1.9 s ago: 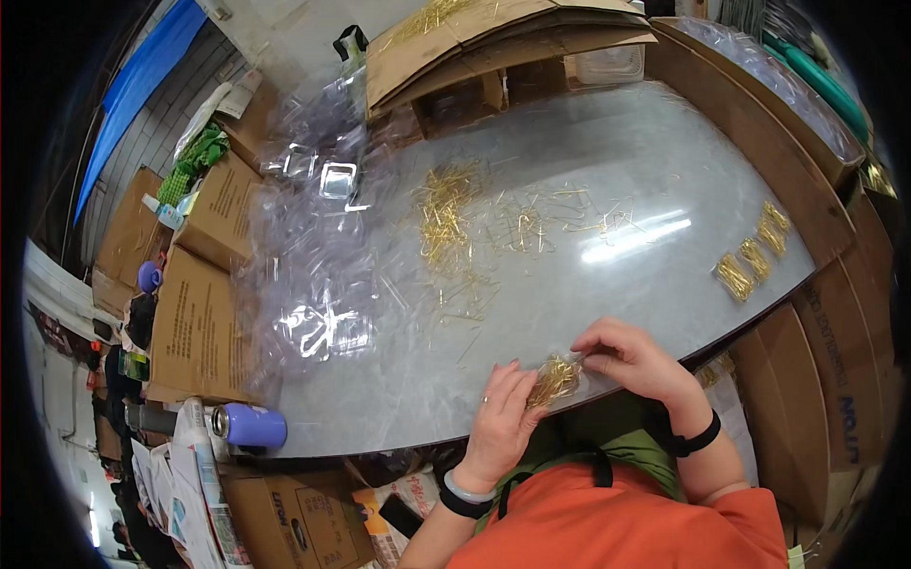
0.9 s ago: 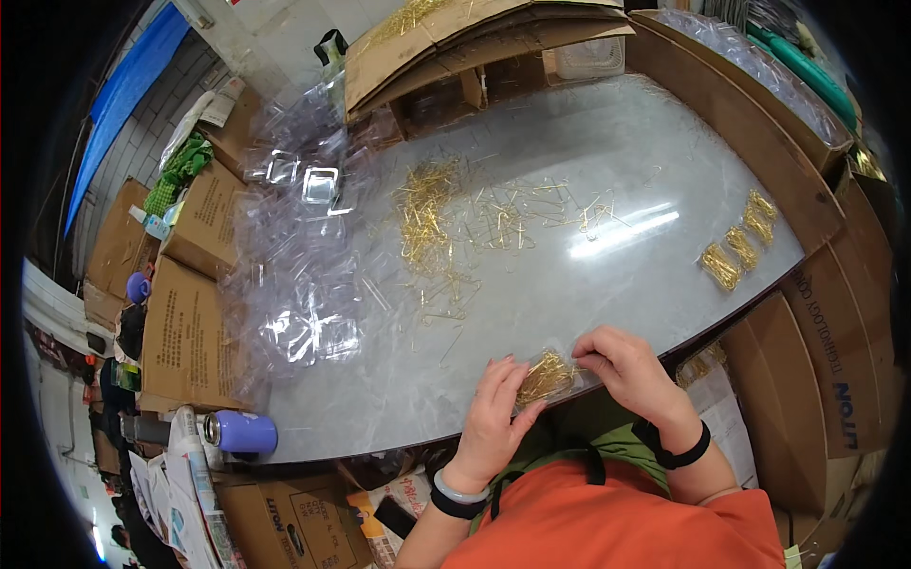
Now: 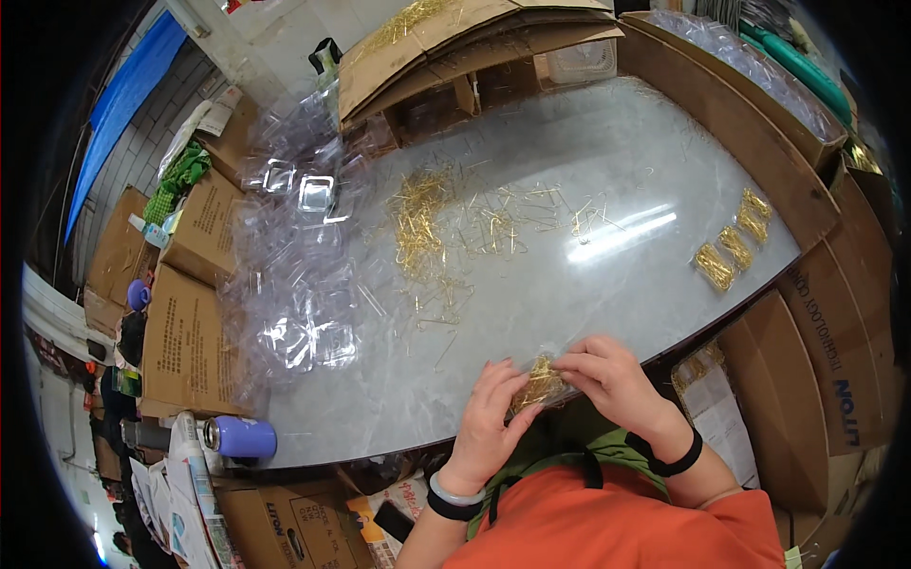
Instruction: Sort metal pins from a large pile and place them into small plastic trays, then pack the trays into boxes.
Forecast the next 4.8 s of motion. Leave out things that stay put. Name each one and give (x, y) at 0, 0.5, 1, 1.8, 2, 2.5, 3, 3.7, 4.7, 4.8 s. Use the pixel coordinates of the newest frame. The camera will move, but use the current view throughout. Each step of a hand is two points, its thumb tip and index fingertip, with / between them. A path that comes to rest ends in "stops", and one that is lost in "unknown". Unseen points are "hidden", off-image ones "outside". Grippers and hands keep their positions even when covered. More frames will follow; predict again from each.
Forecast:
clear plastic tray of gold pins: (538, 383) (537, 382) (540, 377) (516, 387) (503, 387) (511, 385) (516, 384) (460, 371) (424, 371) (424, 371)
small bunch of gold pins: (500, 225) (500, 225) (500, 225) (500, 225) (500, 225) (500, 225) (500, 225) (497, 225) (532, 303) (526, 313)
left hand: (535, 409)/(525, 369) (537, 404)/(528, 369) (543, 401)/(534, 369) (471, 397)/(490, 351) (461, 400)/(472, 352) (523, 421)/(499, 375) (533, 411)/(508, 366) (481, 411)/(457, 371) (522, 390)/(507, 359) (518, 388)/(497, 355)
right hand: (566, 385)/(561, 365) (554, 400)/(543, 356) (560, 398)/(559, 364) (527, 414)/(523, 365) (519, 411)/(515, 365) (519, 414)/(516, 369) (523, 417)/(521, 351) (505, 266)/(500, 225) (547, 362)/(537, 329) (539, 370)/(529, 338)

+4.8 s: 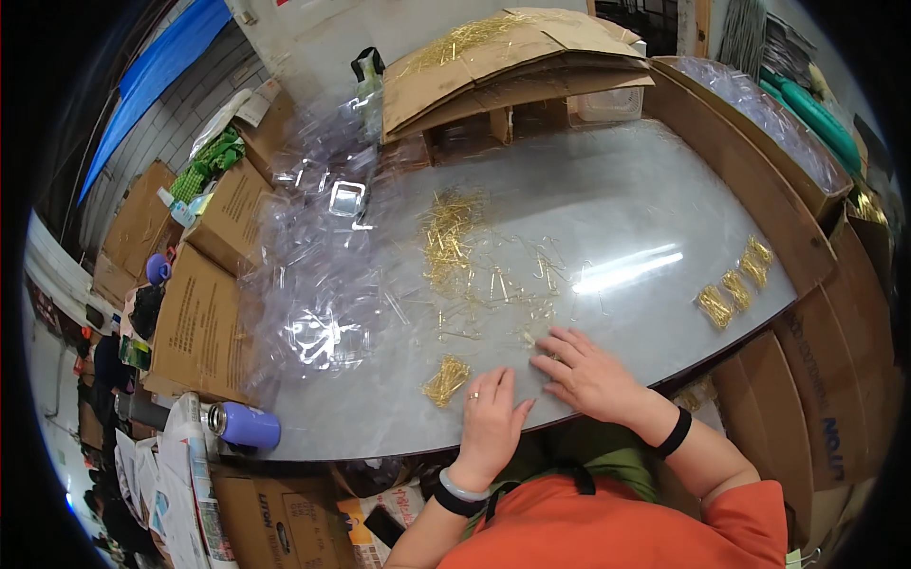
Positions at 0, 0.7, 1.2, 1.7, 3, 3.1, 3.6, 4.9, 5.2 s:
small bunch of gold pins: (545, 334) (543, 355) (542, 371) (545, 378) (553, 381) (551, 381) (534, 387) (560, 378) (556, 380)
left hand: (527, 404)/(511, 371) (529, 405)/(507, 365) (547, 406)/(532, 356) (551, 403)/(533, 360) (553, 404)/(543, 366) (554, 404)/(547, 367) (536, 399)/(519, 357) (544, 403)/(545, 362) (529, 407)/(539, 367)
right hand: (548, 388)/(542, 358) (569, 378)/(560, 356) (559, 393)/(543, 366) (558, 356)/(544, 345) (587, 382)/(578, 370) (577, 384)/(569, 375) (552, 404)/(541, 372) (566, 398)/(567, 357) (583, 396)/(580, 341)

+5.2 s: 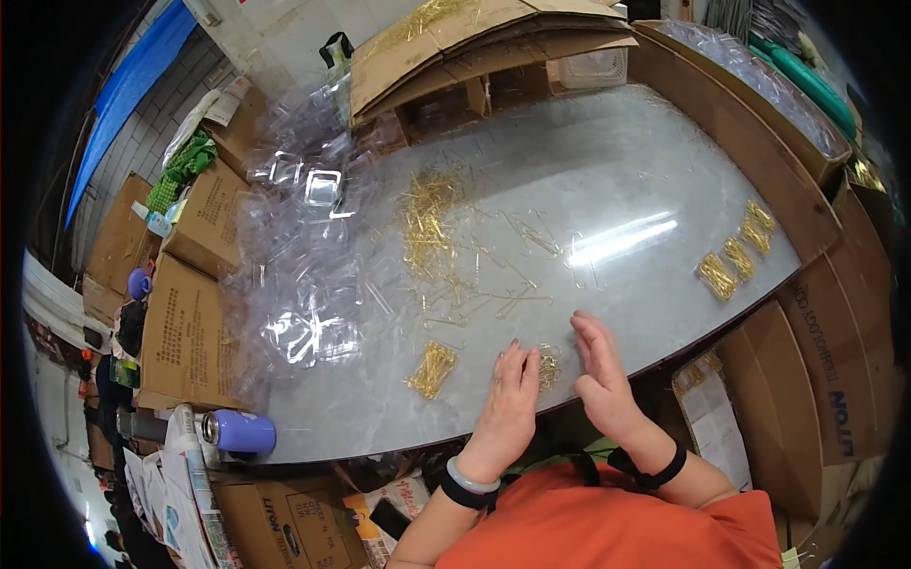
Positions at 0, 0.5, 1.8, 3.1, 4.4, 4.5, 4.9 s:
clear plastic tray of gold pins: (431, 368) (431, 368) (436, 366) (514, 464) (530, 379) stops
small bunch of gold pins: (548, 366) (537, 370) (519, 385) hidden hidden hidden hidden
left hand: (524, 393)/(531, 350) (527, 387)/(523, 343) (419, 390)/(423, 388) (499, 469)/(501, 468) (521, 402)/(514, 362) stops
right hand: (580, 379)/(573, 321) (552, 380)/(540, 349) (549, 384)/(530, 368) (541, 453)/(516, 440) (555, 379)/(551, 348) (557, 373)/(552, 342) (544, 368)/(544, 333)

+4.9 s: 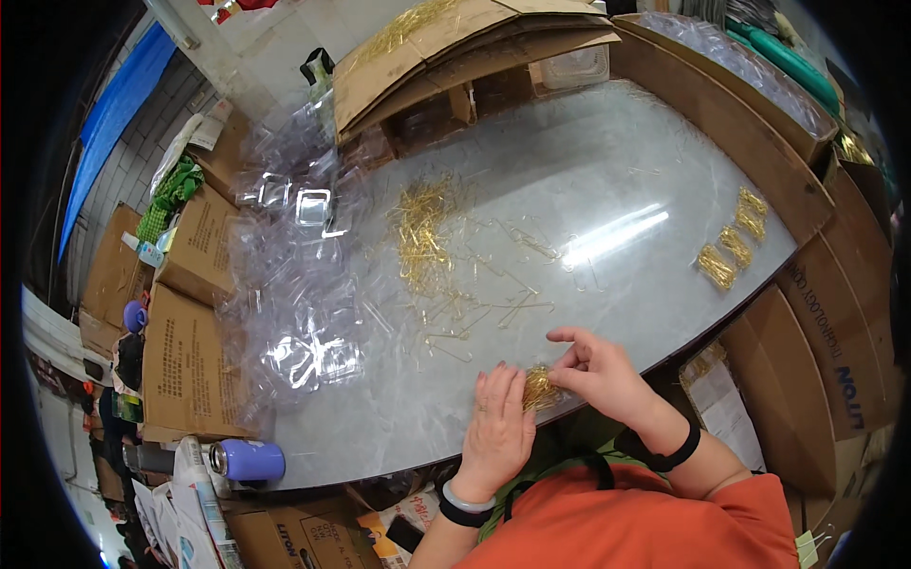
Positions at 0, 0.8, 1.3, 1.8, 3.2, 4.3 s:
clear plastic tray of gold pins: (537, 387) (532, 390) (532, 390) (530, 390) (540, 357) (695, 281)
left hand: (528, 411)/(520, 371) (532, 412)/(523, 374) (532, 415)/(521, 375) (538, 409)/(516, 368) (517, 409)/(490, 358) (536, 410)/(506, 361)
right hand: (552, 374)/(549, 339) (545, 389)/(540, 359) (531, 416)/(532, 360) (531, 429)/(528, 363) (532, 371)/(538, 329) (660, 299)/(678, 264)

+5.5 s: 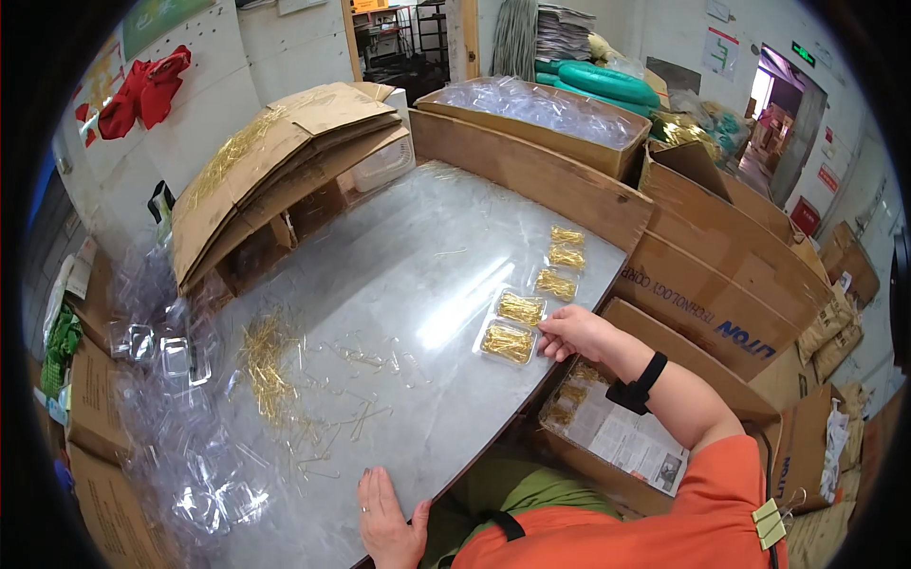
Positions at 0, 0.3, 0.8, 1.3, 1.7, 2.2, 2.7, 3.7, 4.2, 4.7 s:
clear plastic tray of gold pins: (507, 341) (502, 344) (537, 364) (603, 417) (575, 466) (569, 466) (576, 455) stops
clear plastic tray of gold pins: (520, 309) (513, 309) (546, 324) (614, 388) (582, 442) (579, 442) (587, 432) stops
clear plastic tray of gold pins: (557, 283) (557, 283) (557, 283) (557, 283) (557, 283) (557, 283) (557, 283) (565, 307) (610, 328) (616, 408)
clear plastic tray of gold pins: (565, 256) (565, 256) (565, 256) (565, 256) (565, 256) (565, 256) (565, 256) (574, 277) (616, 294) (626, 384)
left hand: (427, 500)/(378, 471) (430, 501)/(378, 472) (417, 501)/(374, 472) (403, 501)/(363, 474) (398, 503)/(358, 478) (397, 503)/(358, 481) (409, 493)/(376, 477) (378, 493)/(364, 503) (402, 502)/(366, 477) (397, 503)/(370, 477)
right hand: (537, 321)/(537, 335) (526, 327)/(527, 338) (560, 345)/(560, 358) (623, 410)/(622, 418) (589, 458)/(588, 463) (584, 460)/(583, 469) (595, 289)/(590, 298) (576, 294)/(577, 303) (622, 316)/(622, 325) (630, 405)/(630, 411)

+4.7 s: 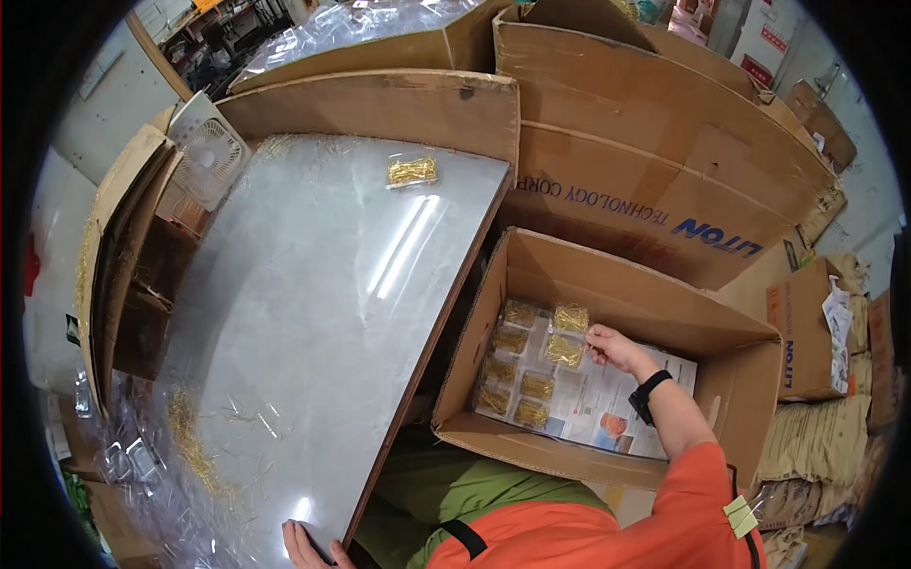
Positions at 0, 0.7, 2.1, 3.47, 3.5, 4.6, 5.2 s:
clear plastic tray of gold pins: (571, 317) (555, 326) hidden hidden hidden hidden hidden
large tangled pile of gold pins: (189, 438) (189, 438) (189, 438) (238, 409) (232, 405) (188, 367) (178, 371)
left hand: (331, 540)/(298, 523) (332, 545)/(293, 529) (350, 521)/(312, 514) (245, 437)/(219, 426) (242, 435)/(219, 423) (167, 421)/(166, 411) (154, 400)/(153, 397)
right hand: (585, 335)/(587, 343) (566, 344)/(569, 352) (251, 476)/(244, 474) (208, 380)/(199, 384) (200, 380)/(190, 384) (193, 328)/(185, 330) (181, 304)/(173, 305)

